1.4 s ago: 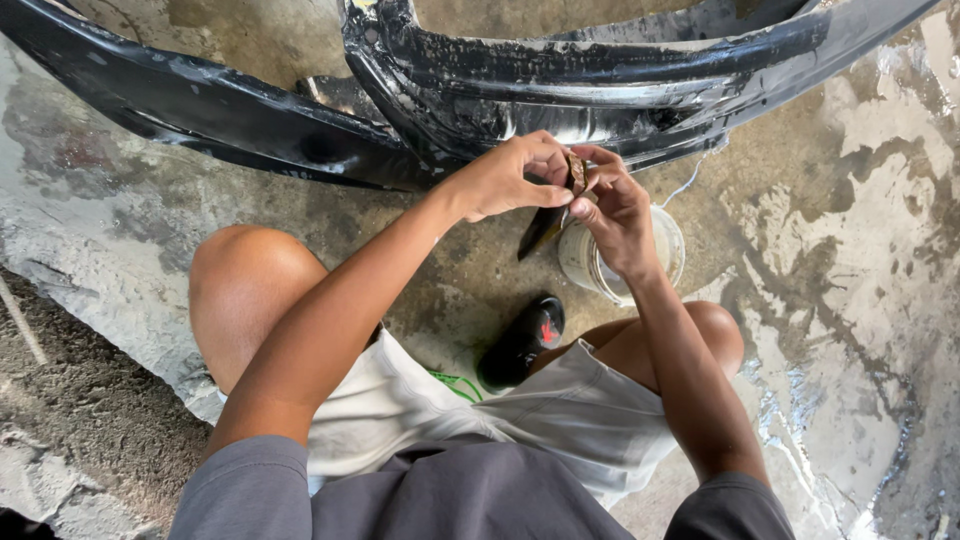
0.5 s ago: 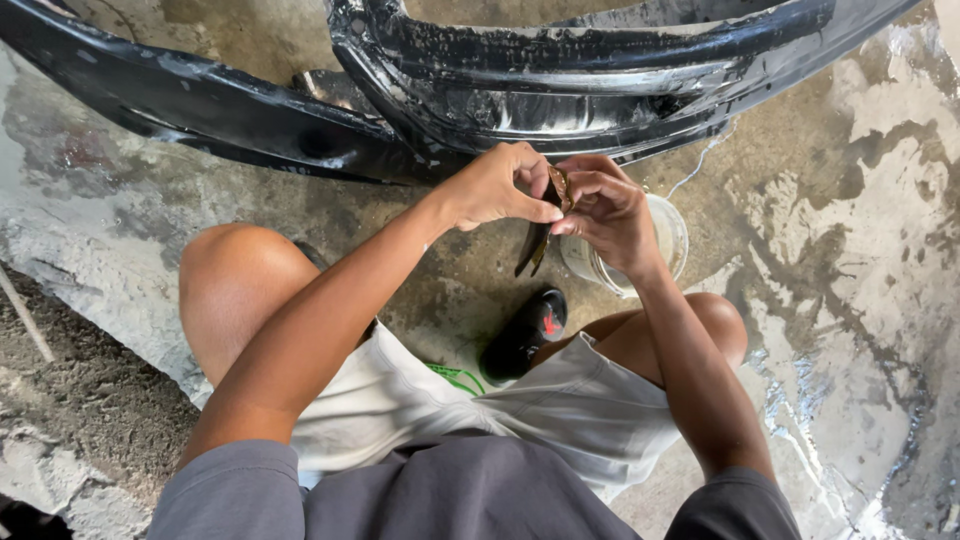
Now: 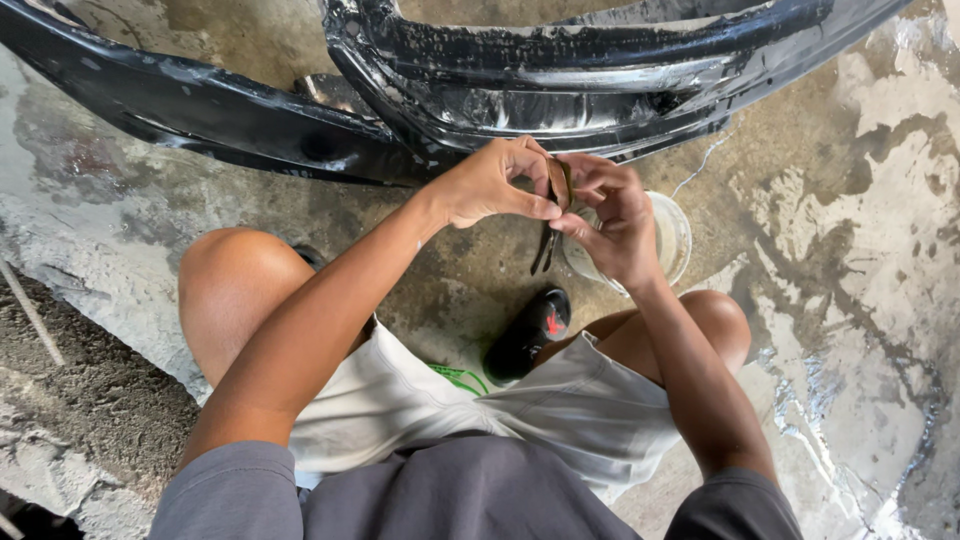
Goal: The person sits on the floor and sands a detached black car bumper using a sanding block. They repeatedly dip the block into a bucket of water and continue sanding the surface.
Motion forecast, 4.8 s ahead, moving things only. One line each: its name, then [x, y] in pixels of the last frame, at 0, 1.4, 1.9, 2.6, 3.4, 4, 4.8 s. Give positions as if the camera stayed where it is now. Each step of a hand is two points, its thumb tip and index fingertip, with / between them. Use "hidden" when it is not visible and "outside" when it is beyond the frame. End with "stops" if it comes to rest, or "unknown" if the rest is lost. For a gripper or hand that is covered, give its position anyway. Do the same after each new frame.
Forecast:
sanding block wrapped in black sandpaper: [557, 192] [561, 180] [555, 197] [557, 194] [594, 189] [622, 264] [488, 127]
left hand: [552, 216]/[538, 206] [566, 214]/[528, 193] [555, 238]/[521, 203] [566, 224]/[530, 201] [565, 229]/[559, 188] [221, 46]/[218, 34] [358, 19]/[364, 35]
right hand: [556, 220]/[580, 185] [574, 212]/[575, 205] [553, 233]/[566, 222] [549, 228]/[557, 212] [607, 220]/[622, 201] [601, 263]/[608, 259] [484, 168]/[493, 151]

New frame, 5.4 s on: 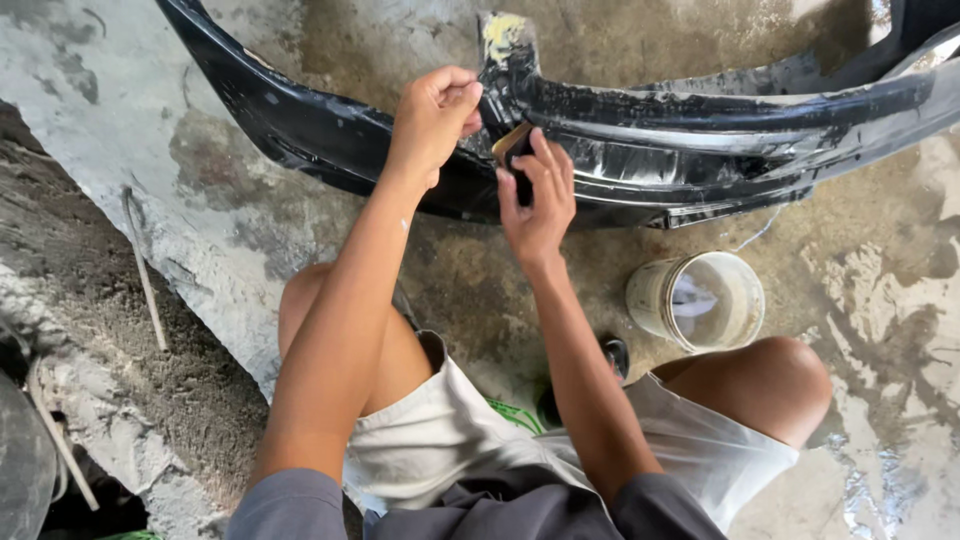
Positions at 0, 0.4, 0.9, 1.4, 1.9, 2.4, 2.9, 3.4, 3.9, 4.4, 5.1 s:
sanding block wrapped in black sandpaper: [518, 156] [479, 139] [520, 187] [525, 190] [641, 213] [665, 212] [666, 210] [650, 211] [598, 213] [527, 202] [487, 171]
left hand: [476, 88]/[478, 89] [472, 92]/[471, 96] [454, 92]/[455, 91] [450, 86]/[449, 84] [450, 90]/[447, 93] [459, 91]/[458, 96] [466, 88]/[467, 93] [468, 88]/[468, 91] [466, 96]/[465, 99] [463, 102]/[461, 102] [448, 98]/[449, 97]
right hand: [511, 182]/[525, 176] [471, 173]/[485, 163] [513, 210]/[522, 200] [522, 223]/[529, 211] [636, 237]/[646, 218] [653, 235]/[655, 215] [651, 234]/[659, 219] [641, 234]/[646, 223] [584, 234]/[584, 221] [519, 223]/[529, 210] [490, 194]/[496, 188]

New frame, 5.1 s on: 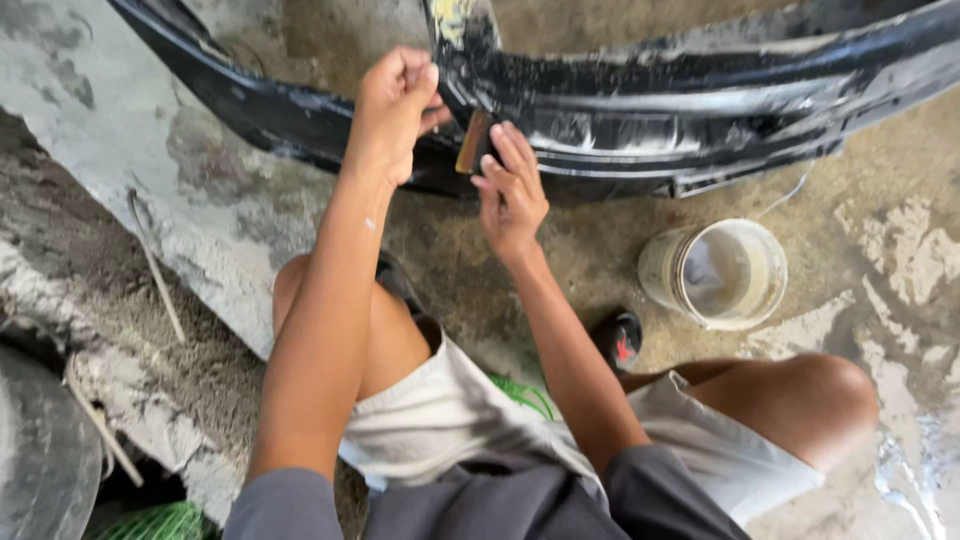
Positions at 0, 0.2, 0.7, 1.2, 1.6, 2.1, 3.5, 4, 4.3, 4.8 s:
sanding block wrapped in black sandpaper: [482, 144] [508, 154] [447, 112] [481, 137] [479, 143] [454, 120] [483, 145] [518, 163] [521, 174] [515, 179]
left hand: [436, 69]/[437, 68] [445, 64]/[446, 62] [432, 62]/[434, 64] [432, 66]/[432, 71] [424, 57]/[427, 75] [405, 44]/[424, 62] [364, 37]/[434, 70] [394, 44]/[436, 67] [395, 44]/[422, 66] [420, 65]/[421, 81]
right hand: [488, 169]/[491, 161] [513, 176]/[516, 164] [456, 154]/[464, 146] [461, 145]/[469, 139] [458, 148]/[460, 140] [455, 144]/[461, 135] [479, 154]/[481, 147] [514, 176]/[515, 169] [520, 196]/[521, 187] [518, 196]/[526, 191]

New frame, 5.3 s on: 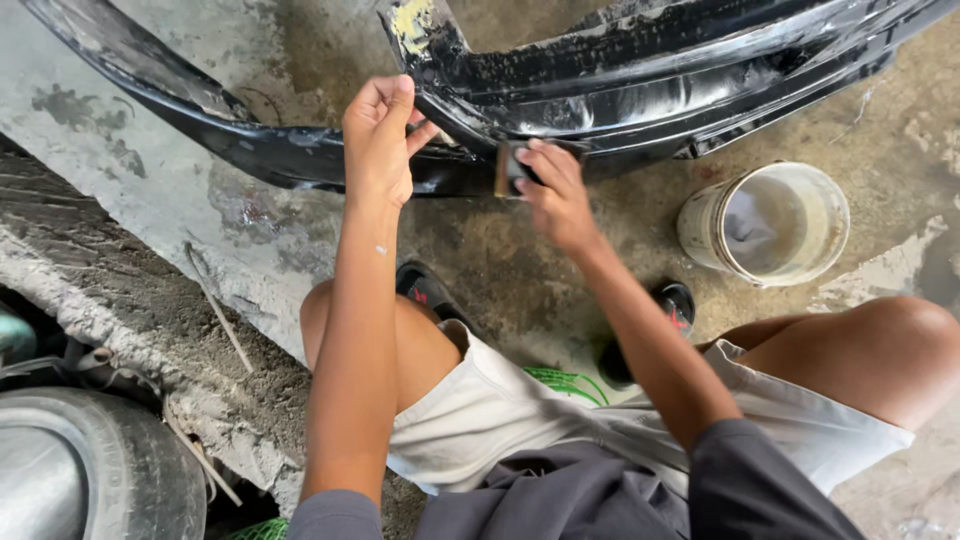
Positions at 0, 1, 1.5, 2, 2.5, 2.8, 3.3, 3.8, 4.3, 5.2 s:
sanding block wrapped in black sandpaper: [518, 170] [520, 165] [528, 166] [519, 163] [519, 162] [535, 155] [544, 154] [538, 154] [668, 142] [625, 154]
left hand: [409, 81]/[412, 98] [408, 80]/[409, 96] [411, 80]/[415, 95] [411, 75]/[417, 94] [408, 72]/[410, 93] [425, 70]/[431, 86] [446, 63]/[451, 85] [446, 65]/[446, 92] [439, 69]/[440, 93] [420, 77]/[422, 95]
right hand: [521, 189]/[527, 182] [521, 172]/[525, 161] [527, 171]/[531, 171] [530, 169]/[529, 151] [518, 197]/[530, 177] [540, 176]/[540, 153] [554, 171]/[550, 138] [544, 162]/[540, 134] [677, 153]/[667, 132] [620, 178]/[606, 170]

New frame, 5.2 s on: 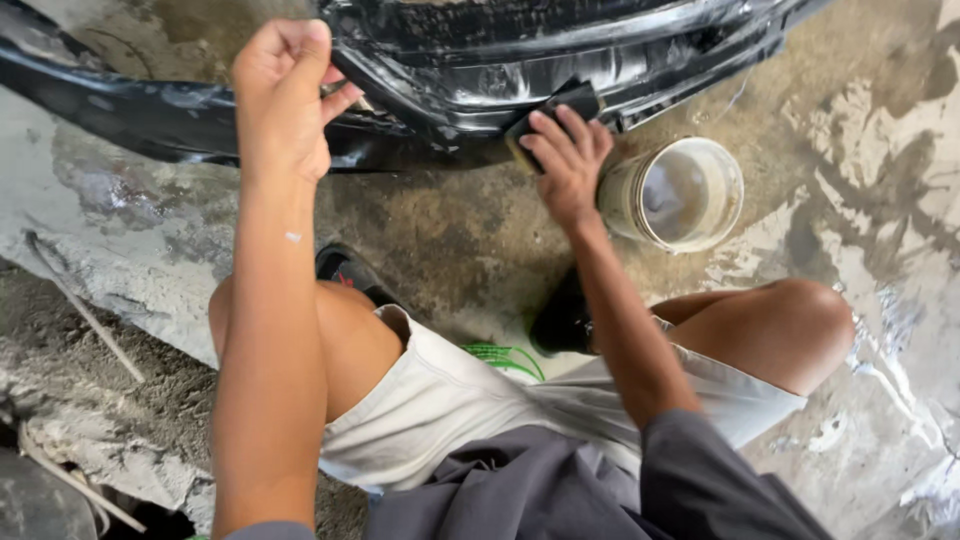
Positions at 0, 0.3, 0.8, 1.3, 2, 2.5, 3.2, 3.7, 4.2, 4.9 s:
sanding block wrapped in black sandpaper: [549, 126] [713, 84] [688, 116] [611, 133] [667, 107] [605, 122] [602, 118] [574, 121] [484, 124] [432, 79]
left hand: [321, 23]/[325, 46] [303, 45]/[303, 66] [287, 66]/[285, 83] [292, 58]/[289, 79] [325, 34]/[329, 62] [340, 28]/[341, 58] [345, 14]/[354, 41] [365, 13]/[367, 33] [362, 8]/[365, 32] [358, 3]/[358, 37]
right hand: [544, 151]/[531, 142] [711, 87]/[705, 70] [666, 113]/[672, 106] [595, 142]/[595, 143] [654, 89]/[660, 84] [584, 122]/[596, 121] [594, 109]/[598, 96] [550, 119]/[554, 102] [478, 120]/[481, 96] [438, 92]/[436, 55]

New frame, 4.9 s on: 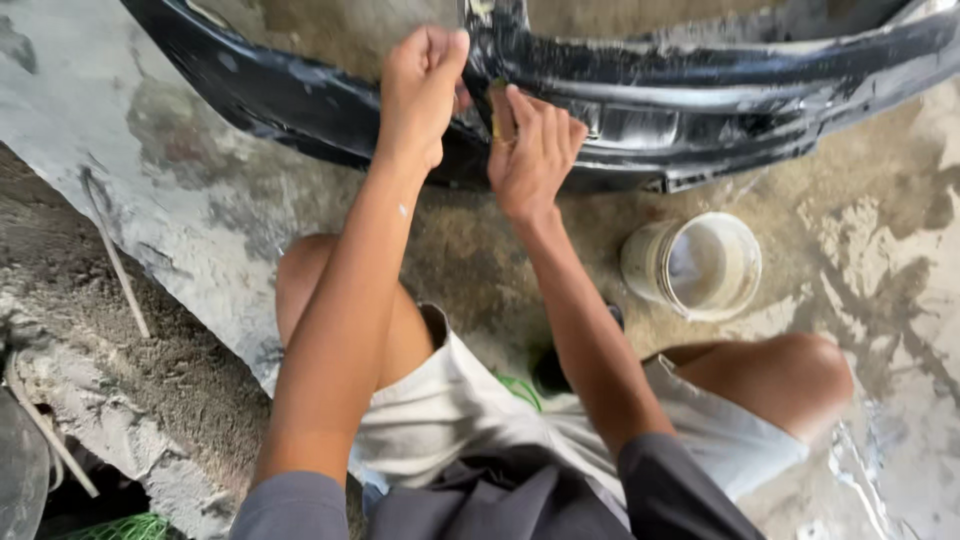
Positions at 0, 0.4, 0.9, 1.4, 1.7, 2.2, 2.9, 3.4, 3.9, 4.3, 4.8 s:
sanding block wrapped in black sandpaper: [509, 114] [521, 129] [506, 114] [508, 113] [566, 171] [575, 180] [679, 255] [733, 293] [671, 286] [700, 298] [656, 94]
left hand: [463, 37]/[453, 65] [469, 44]/[469, 63] [464, 41]/[446, 76] [466, 44]/[451, 78] [474, 51]/[458, 84] [465, 55]/[467, 76] [396, 83]/[395, 108] [452, 60]/[447, 82] [410, 75]/[411, 78] [406, 67]/[400, 83] [474, 34]/[451, 66]
right hand: [510, 127]/[519, 95] [512, 122]/[527, 105] [505, 121]/[515, 93] [502, 119]/[517, 102] [553, 162]/[562, 151] [563, 173]/[571, 168] [661, 281]/[668, 282] [725, 277]/[739, 268] [664, 257]/[658, 253] [717, 275]/[707, 270] [655, 70]/[665, 40]

